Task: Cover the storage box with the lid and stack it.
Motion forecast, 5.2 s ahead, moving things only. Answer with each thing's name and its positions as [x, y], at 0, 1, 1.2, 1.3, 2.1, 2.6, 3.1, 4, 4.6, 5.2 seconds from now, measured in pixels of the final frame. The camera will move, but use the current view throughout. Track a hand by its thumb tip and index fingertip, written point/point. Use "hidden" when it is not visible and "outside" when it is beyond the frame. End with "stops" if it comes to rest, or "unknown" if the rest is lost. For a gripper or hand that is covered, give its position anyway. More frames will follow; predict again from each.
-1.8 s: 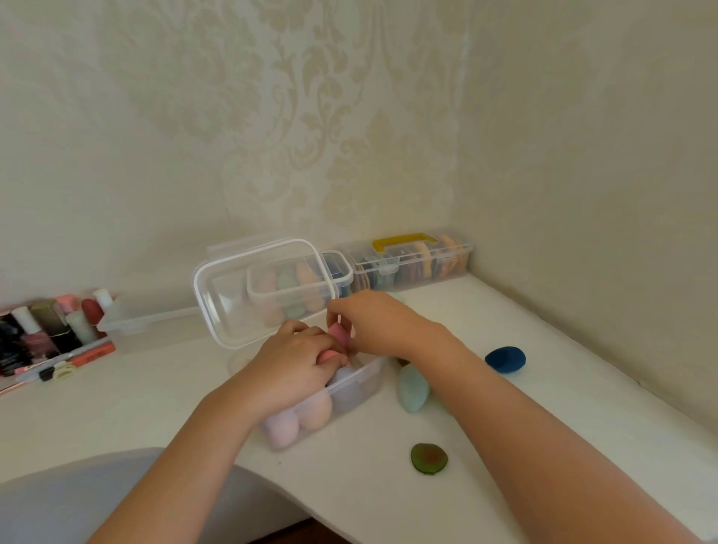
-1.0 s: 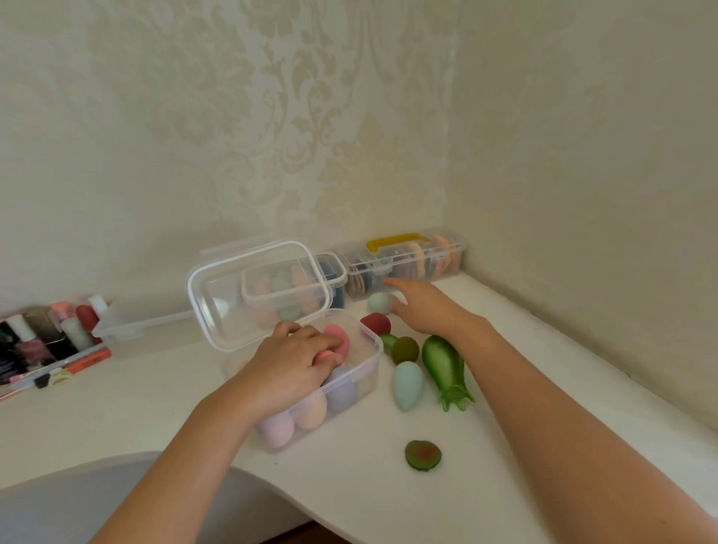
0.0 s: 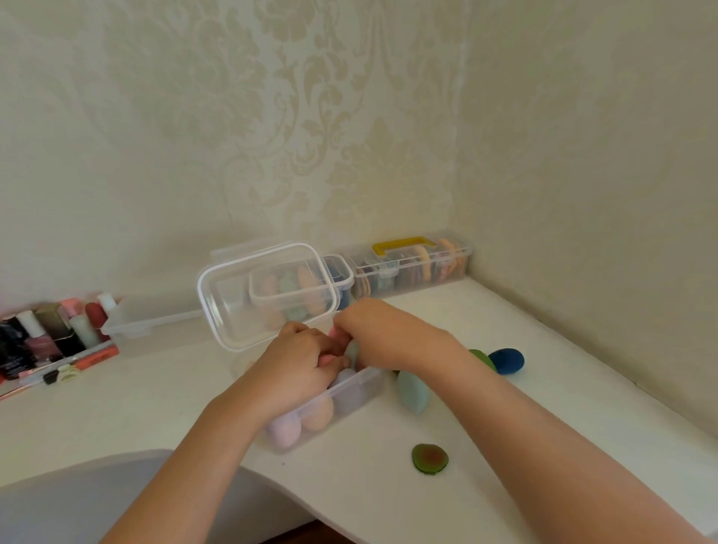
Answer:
clear hinged box of pastel sponges: [323, 387] [323, 387] [323, 387] [323, 387] [323, 387] [323, 387] [323, 387] [307, 380] [313, 373] [312, 342]
pink makeup sponge: [338, 335] [338, 335] [338, 335] [338, 335] [338, 335] [338, 335] [338, 335] [338, 335] [338, 335] [322, 304]
mint green makeup sponge: [413, 390] [413, 390] [413, 390] [418, 379] [357, 357] [360, 368] [354, 387] [354, 387] [352, 358] [351, 338]
left hand: [342, 352]/[351, 360] [343, 349]/[352, 354] [344, 349]/[353, 356] [344, 350]/[353, 356] [336, 353]/[351, 353] [345, 355]/[343, 354] [352, 360]/[339, 350] [270, 364]/[291, 325] [311, 419]/[282, 318] [293, 397]/[283, 298]
right hand: [357, 353]/[342, 346] [429, 383]/[388, 377] [421, 396]/[395, 379] [419, 390]/[404, 364] [363, 367]/[355, 362] [351, 349]/[360, 349] [342, 364]/[341, 348] [343, 401]/[344, 285] [353, 384]/[324, 333] [371, 320]/[361, 284]

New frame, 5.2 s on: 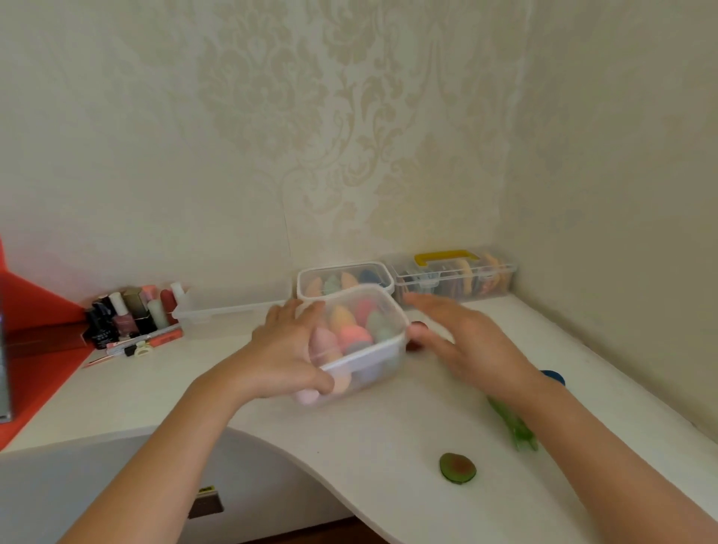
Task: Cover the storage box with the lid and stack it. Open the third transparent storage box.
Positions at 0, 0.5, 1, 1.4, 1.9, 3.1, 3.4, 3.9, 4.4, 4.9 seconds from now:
clear hinged box of pastel sponges: [351, 342] [345, 264] stops
pink makeup sponge: [363, 308] [359, 245] [367, 240] hidden hidden hidden hidden hidden hidden hidden
mint green makeup sponge: [388, 342] [379, 274] stops
long clear hinged storage box: [234, 312] [234, 312] [234, 312] [239, 311] [254, 349] [321, 387] [329, 384] [335, 379] stops
green handled sponge applicator: [435, 366] [435, 366] [435, 366] [435, 366] [435, 366] [435, 366] [435, 366] [435, 366] [437, 365] [488, 310]
left hand: [331, 390]/[328, 300] [333, 286]/[330, 240] [318, 286]/[292, 220] [228, 329]/[238, 302] [225, 355]/[225, 357] [318, 397]/[257, 336] [311, 424]/[287, 361] [314, 428]/[285, 361] [326, 377]/[291, 317] [473, 375]/[462, 363]
right hand: [408, 327]/[401, 292] [456, 325]/[490, 351] [458, 312]/[473, 339] [366, 376]/[365, 371] [360, 393]/[351, 349] [360, 374]/[341, 339] [353, 308]/[354, 300] [384, 303]/[392, 313] [426, 383]/[417, 351] [475, 314]/[484, 308]

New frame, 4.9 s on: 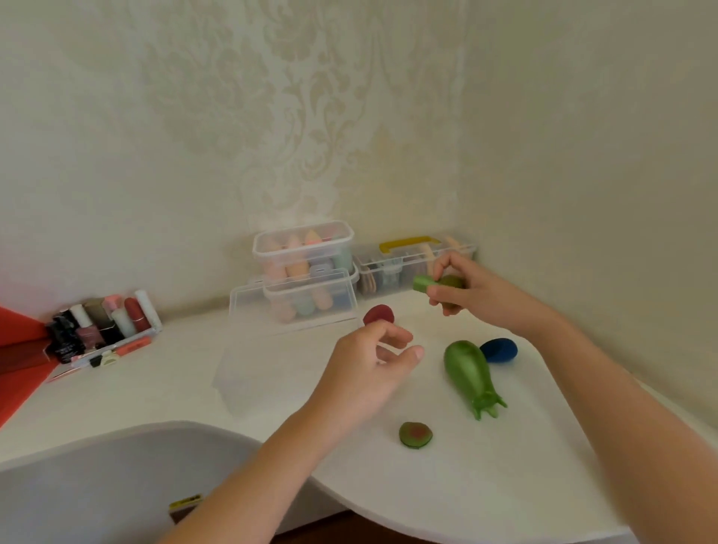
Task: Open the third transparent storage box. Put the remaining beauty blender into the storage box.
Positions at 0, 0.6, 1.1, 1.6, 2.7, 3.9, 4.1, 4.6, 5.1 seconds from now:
green handled sponge applicator: [440, 286] [474, 278] [454, 302] [456, 301] [477, 274] [437, 306] [434, 321] [433, 321] hidden
green vase-shaped applicator case: [475, 382] [466, 371] [435, 350] [429, 350] [418, 329] [423, 333] [423, 334] [422, 333] [426, 328]
green domed case cap: [462, 352] [462, 338] [432, 330] [429, 329] [453, 333] [453, 333] [453, 333] [462, 328] [439, 302]
left hand: [424, 346]/[415, 337] [494, 359]/[465, 353] [459, 346]/[437, 339] [448, 373]/[437, 377] [461, 338]/[444, 339] [460, 341]/[443, 326] [460, 340]/[440, 323] [463, 349]/[435, 323] [448, 320]/[451, 352]
right hand: [427, 291]/[435, 284] [444, 282]/[445, 288] [424, 340]/[440, 325] [426, 342]/[456, 322] [477, 241]/[459, 269] [427, 315]/[409, 298] [439, 273]/[412, 281] [439, 346]/[432, 326] [449, 312]/[422, 294]

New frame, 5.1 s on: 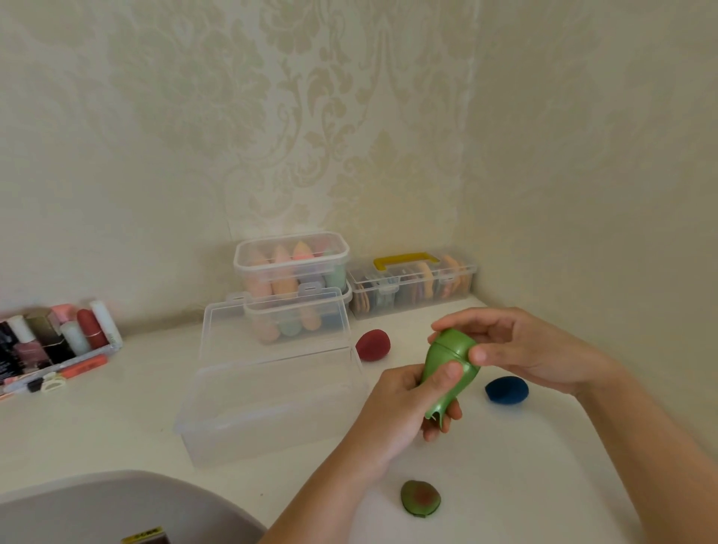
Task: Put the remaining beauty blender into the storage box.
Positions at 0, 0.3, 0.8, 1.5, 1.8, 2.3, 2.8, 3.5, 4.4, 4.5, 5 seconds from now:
green vase-shaped applicator case: [447, 380] [439, 375] [444, 382] [246, 382] [241, 427] stops
green domed case cap: [455, 342] [445, 336] [444, 344] [276, 370] [274, 410] stops
dark blue makeup sponge: [507, 390] [507, 390] [507, 390] [507, 390] [494, 388] [350, 358] [313, 399] stops
dark red makeup sponge: [372, 345] [372, 345] [372, 345] [372, 345] [372, 345] [372, 345] [372, 345] [329, 362] [332, 411] stops
flat avocado-shaped puff: [420, 498] [420, 498] [420, 498] [420, 498] [420, 498] [420, 498] [420, 498] [420, 498] [420, 499] [421, 501] [360, 455]
left hand: [465, 364]/[462, 396] [436, 340]/[466, 393] [454, 347]/[469, 394] [267, 394]/[279, 353] [247, 381]/[278, 370] [297, 427]/[303, 376] [296, 425]/[296, 390] [300, 423]/[296, 391] [298, 424]/[300, 391] [299, 423]/[300, 389] [297, 422]/[300, 385]
right hand: [469, 356]/[431, 328] [434, 320]/[427, 347] [429, 320]/[438, 359] [462, 396]/[466, 366] [495, 398]/[473, 376] [336, 367]/[341, 351] [358, 316]/[351, 320] [327, 351]/[322, 347] [410, 510]/[425, 479] [413, 525]/[421, 485] [364, 481]/[351, 456]

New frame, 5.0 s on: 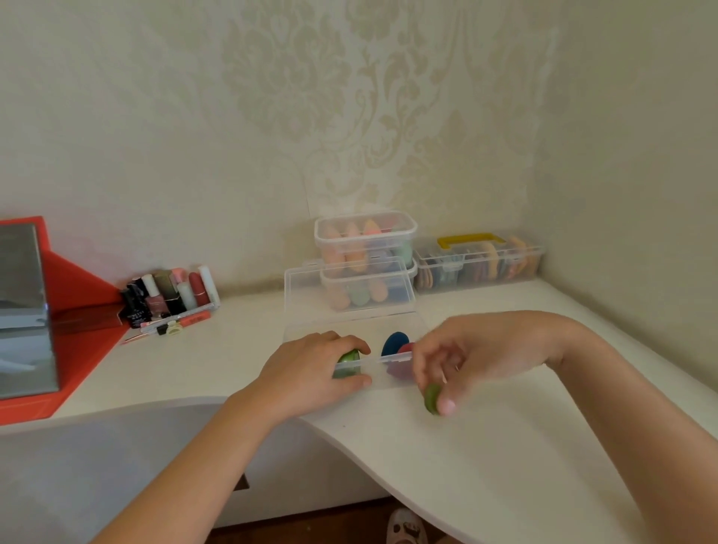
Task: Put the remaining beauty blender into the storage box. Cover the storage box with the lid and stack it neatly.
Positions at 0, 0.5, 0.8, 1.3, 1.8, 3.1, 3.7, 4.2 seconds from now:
long clear hinged storage box: [357, 357] [357, 357] [357, 351] [338, 365] [352, 357] [391, 345] [399, 341] [425, 312]
green vase-shaped applicator case: [341, 363] [341, 363] [322, 356] [300, 376] [312, 365] [352, 345] [362, 340] [395, 305]
green domed case cap: [355, 360] [355, 360] [350, 353] [332, 372] [340, 362] [377, 345] [387, 340] [410, 313]
dark blue makeup sponge: [394, 344] [394, 344] [391, 342] [373, 352] [379, 345] [418, 335] [431, 330] [455, 305]
dark red makeup sponge: [404, 361] [404, 361] [406, 359] [391, 367] [397, 359] [434, 352] [445, 346] [474, 309]
flat avocado-shaped puff: [434, 397] [376, 359] [368, 365] [352, 378] [359, 369] [396, 361] [405, 357] [427, 320]
left hand: [373, 373]/[373, 343] [361, 326]/[359, 322] [314, 317]/[301, 310] [240, 312]/[283, 326] [306, 319]/[305, 326] [368, 376]/[365, 298] [388, 362]/[370, 296] [405, 331]/[400, 291]
right hand: [438, 418]/[426, 397] [388, 311]/[383, 290] [409, 372]/[397, 301] [401, 380]/[386, 317] [417, 377]/[400, 286] [424, 368]/[397, 313] [432, 357]/[413, 302] [456, 289]/[455, 235]

